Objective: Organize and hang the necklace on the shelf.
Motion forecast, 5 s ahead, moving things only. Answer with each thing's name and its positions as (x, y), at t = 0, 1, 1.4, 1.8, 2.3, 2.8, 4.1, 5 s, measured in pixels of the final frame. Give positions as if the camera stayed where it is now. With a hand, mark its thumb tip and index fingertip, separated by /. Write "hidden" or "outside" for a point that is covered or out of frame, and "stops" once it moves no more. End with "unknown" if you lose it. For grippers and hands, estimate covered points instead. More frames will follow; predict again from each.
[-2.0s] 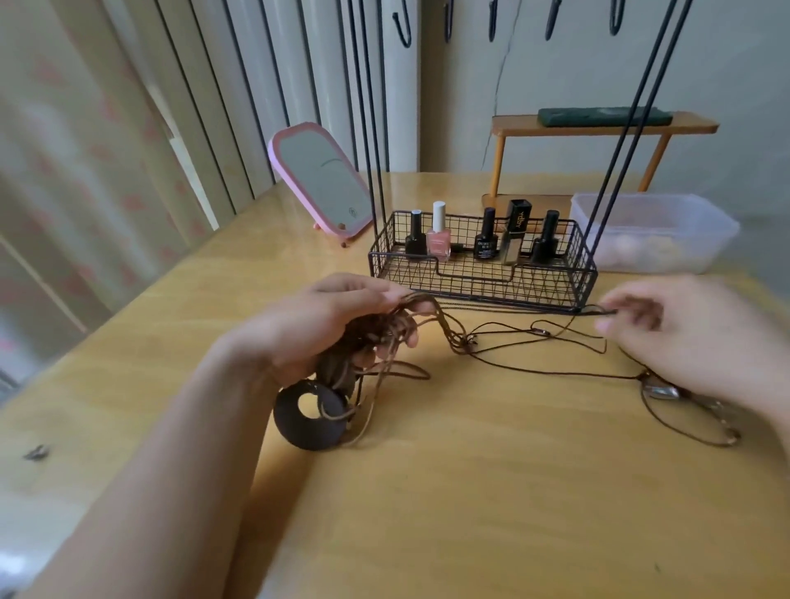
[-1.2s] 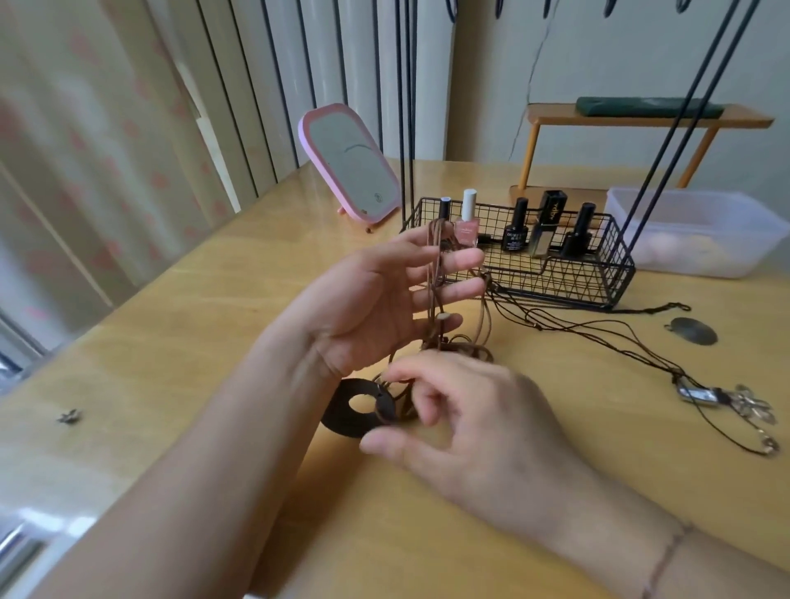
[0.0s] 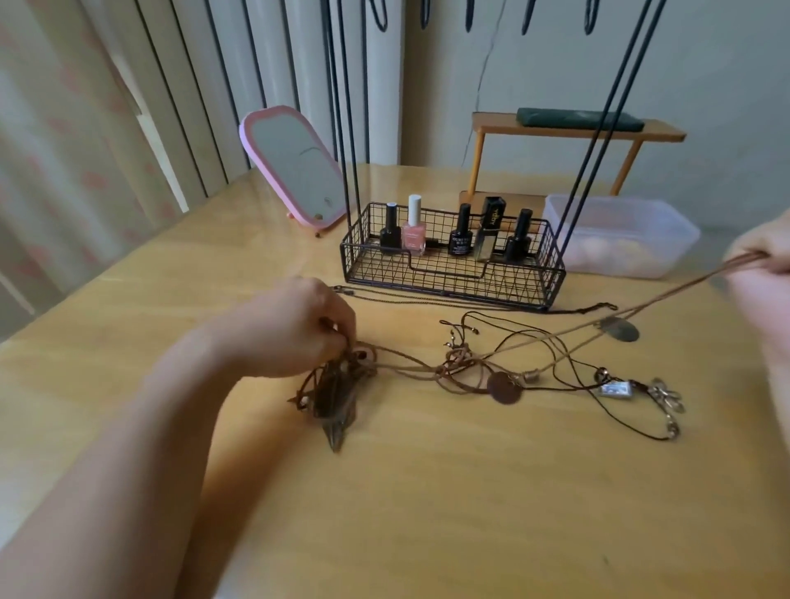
tangled bunch of cord necklaces with pendants: hidden hidden (430, 369) (438, 354) (449, 355) (447, 353) (453, 340) (458, 348)

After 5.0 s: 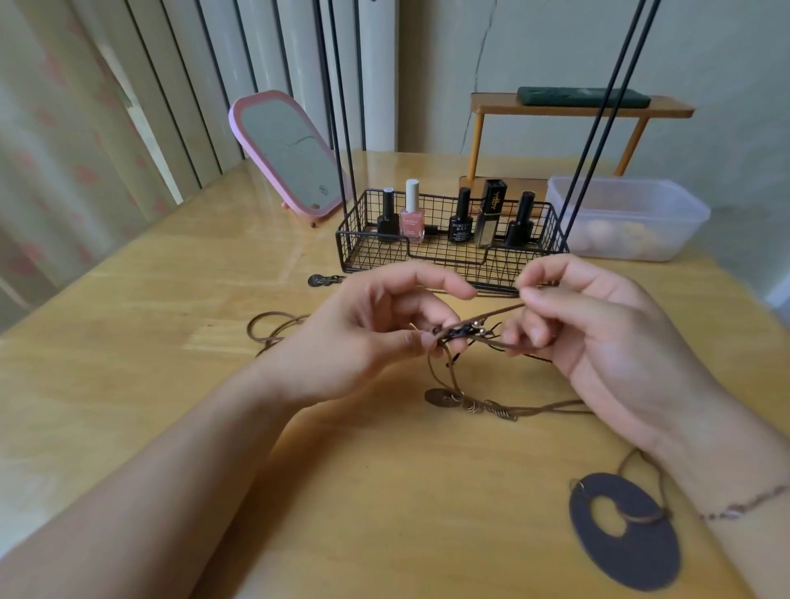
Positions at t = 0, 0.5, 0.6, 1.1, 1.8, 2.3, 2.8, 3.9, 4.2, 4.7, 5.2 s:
tangled bunch of cord necklaces with pendants: (459, 336) (464, 340) (465, 332) (447, 322) (457, 335) (465, 318) (440, 335) (438, 339) (441, 319) stops
left hand: (438, 340)/(470, 298) (455, 333)/(476, 290) (452, 330)/(476, 285) (425, 319)/(459, 301) (434, 333)/(476, 311) (454, 337)/(467, 317) (446, 354)/(449, 364) (418, 328)/(455, 279) (428, 309)/(455, 251) (421, 307)/(455, 283) (412, 292)/(446, 292)
right hand: (518, 294)/(517, 287) (557, 280)/(552, 265) (574, 271)/(571, 251) (545, 299)/(522, 297) (442, 359)/(452, 361) (517, 263)/(506, 321) (678, 168)/(656, 192) (449, 363)/(453, 376) (428, 344)/(427, 340) (477, 311)/(455, 319) (515, 269)/(498, 291)

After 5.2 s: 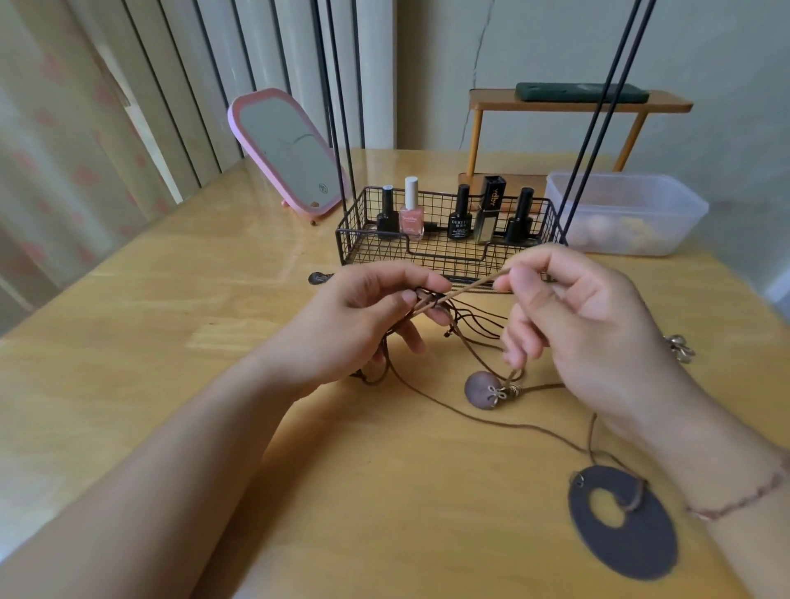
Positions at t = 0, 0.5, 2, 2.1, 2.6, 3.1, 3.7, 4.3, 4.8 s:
tangled bunch of cord necklaces with pendants: (438, 315) (418, 299) (397, 296) (395, 296) (393, 293) (439, 293) (415, 315) (437, 343) (461, 354)
left hand: (412, 289)/(446, 288) (399, 269)/(431, 246) (384, 268)/(414, 237) (383, 268)/(410, 235) (387, 286)/(414, 221) (424, 301)/(458, 228) (403, 292)/(434, 240) (394, 302)/(437, 266) (462, 353)/(463, 342)
right hand: (514, 265)/(497, 287) (514, 334)/(497, 301) unknown

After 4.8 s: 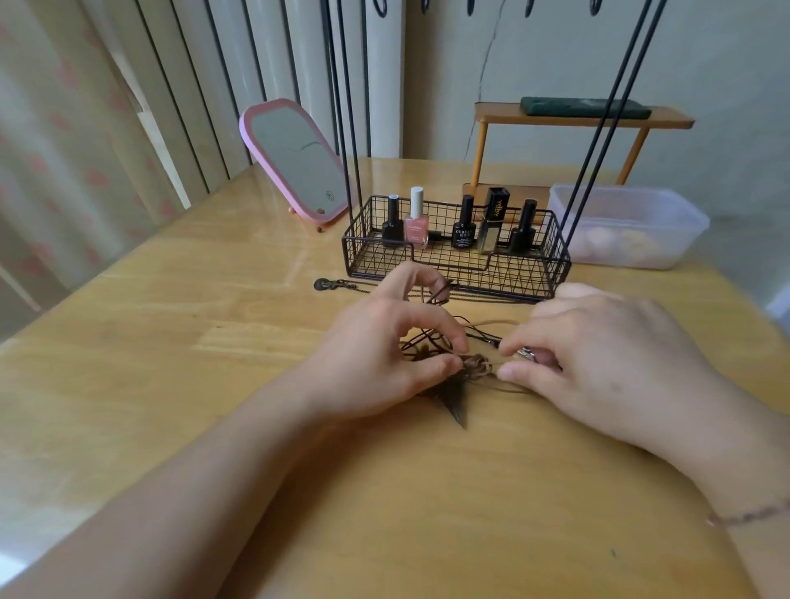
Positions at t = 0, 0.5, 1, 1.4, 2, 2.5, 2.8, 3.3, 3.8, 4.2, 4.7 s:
tangled bunch of cord necklaces with pendants: (463, 362) (463, 362) (452, 358) (454, 350) (487, 353) (491, 363) (477, 360) (460, 352) (467, 356) stops
left hand: (464, 360)/(465, 350) (468, 346)/(467, 365) (455, 332)/(442, 354) (444, 311)/(433, 338) (474, 351)/(480, 360) (506, 375)/(498, 381) (486, 348)/(465, 356) (454, 328)/(452, 305) (474, 354)/(464, 311) (478, 380)/(493, 298) (479, 410)/(500, 298)
right hand: (494, 368)/(494, 362) (490, 357)/(482, 364) (480, 351)/(486, 363) (504, 318)/(489, 322) (500, 292)/(491, 298) (490, 295)/(485, 298) (526, 284)/(517, 292) (528, 293)/(526, 321) (492, 324)/(479, 306) (497, 322)/(471, 307) (487, 335)/(478, 327)

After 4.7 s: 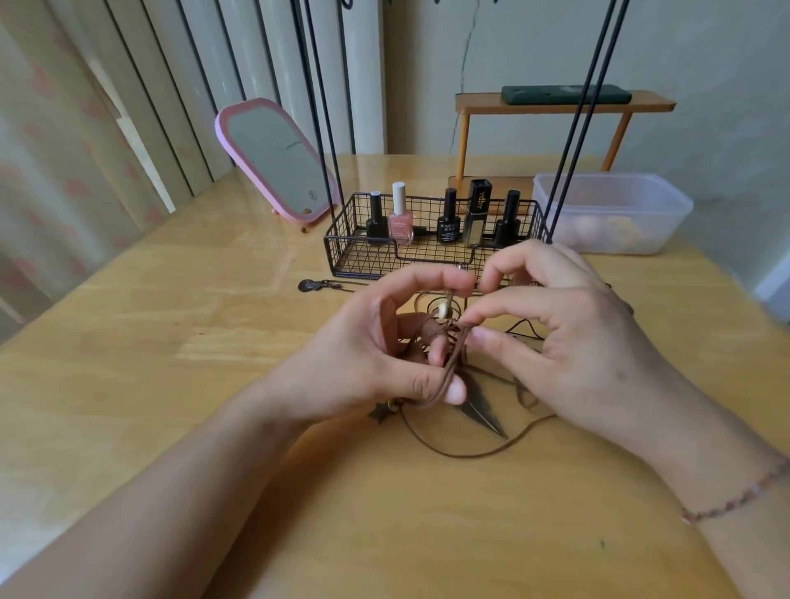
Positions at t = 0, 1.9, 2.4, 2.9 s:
tangled bunch of cord necklaces with pendants: (454, 354) (474, 345) hidden hidden
left hand: (462, 407)/(479, 292) (416, 339)/(454, 295) unknown
right hand: (468, 331)/(459, 322) (662, 181)/(587, 209) unknown

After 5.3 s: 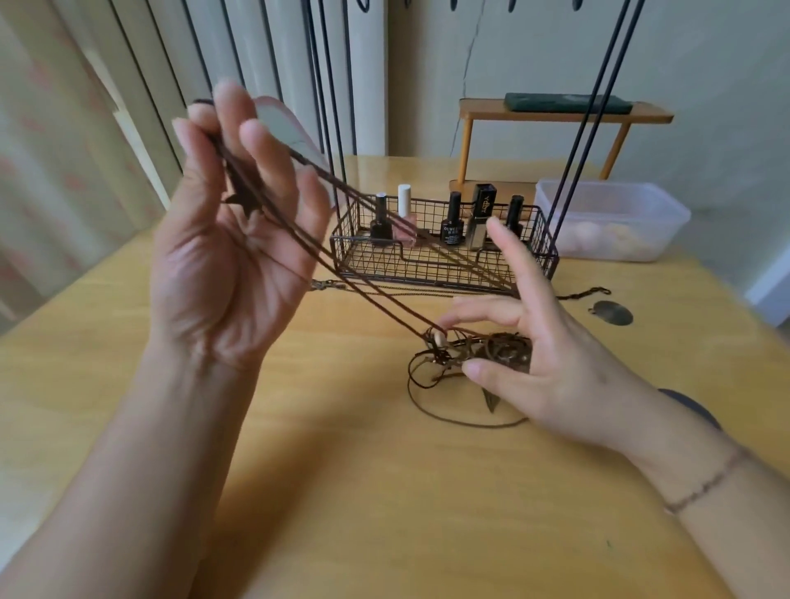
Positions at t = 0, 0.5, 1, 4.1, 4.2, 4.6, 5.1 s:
tangled bunch of cord necklaces with pendants: (467, 350) (462, 350) (467, 345) (512, 345) (509, 343) (495, 313) (541, 330)
right hand: (459, 368)/(492, 215) (469, 336)/(475, 227) (461, 335)/(467, 235) (652, 130)/(708, 39) (646, 110)/(689, 22) (637, 94)/(680, 5) (583, 79)/(615, 2)

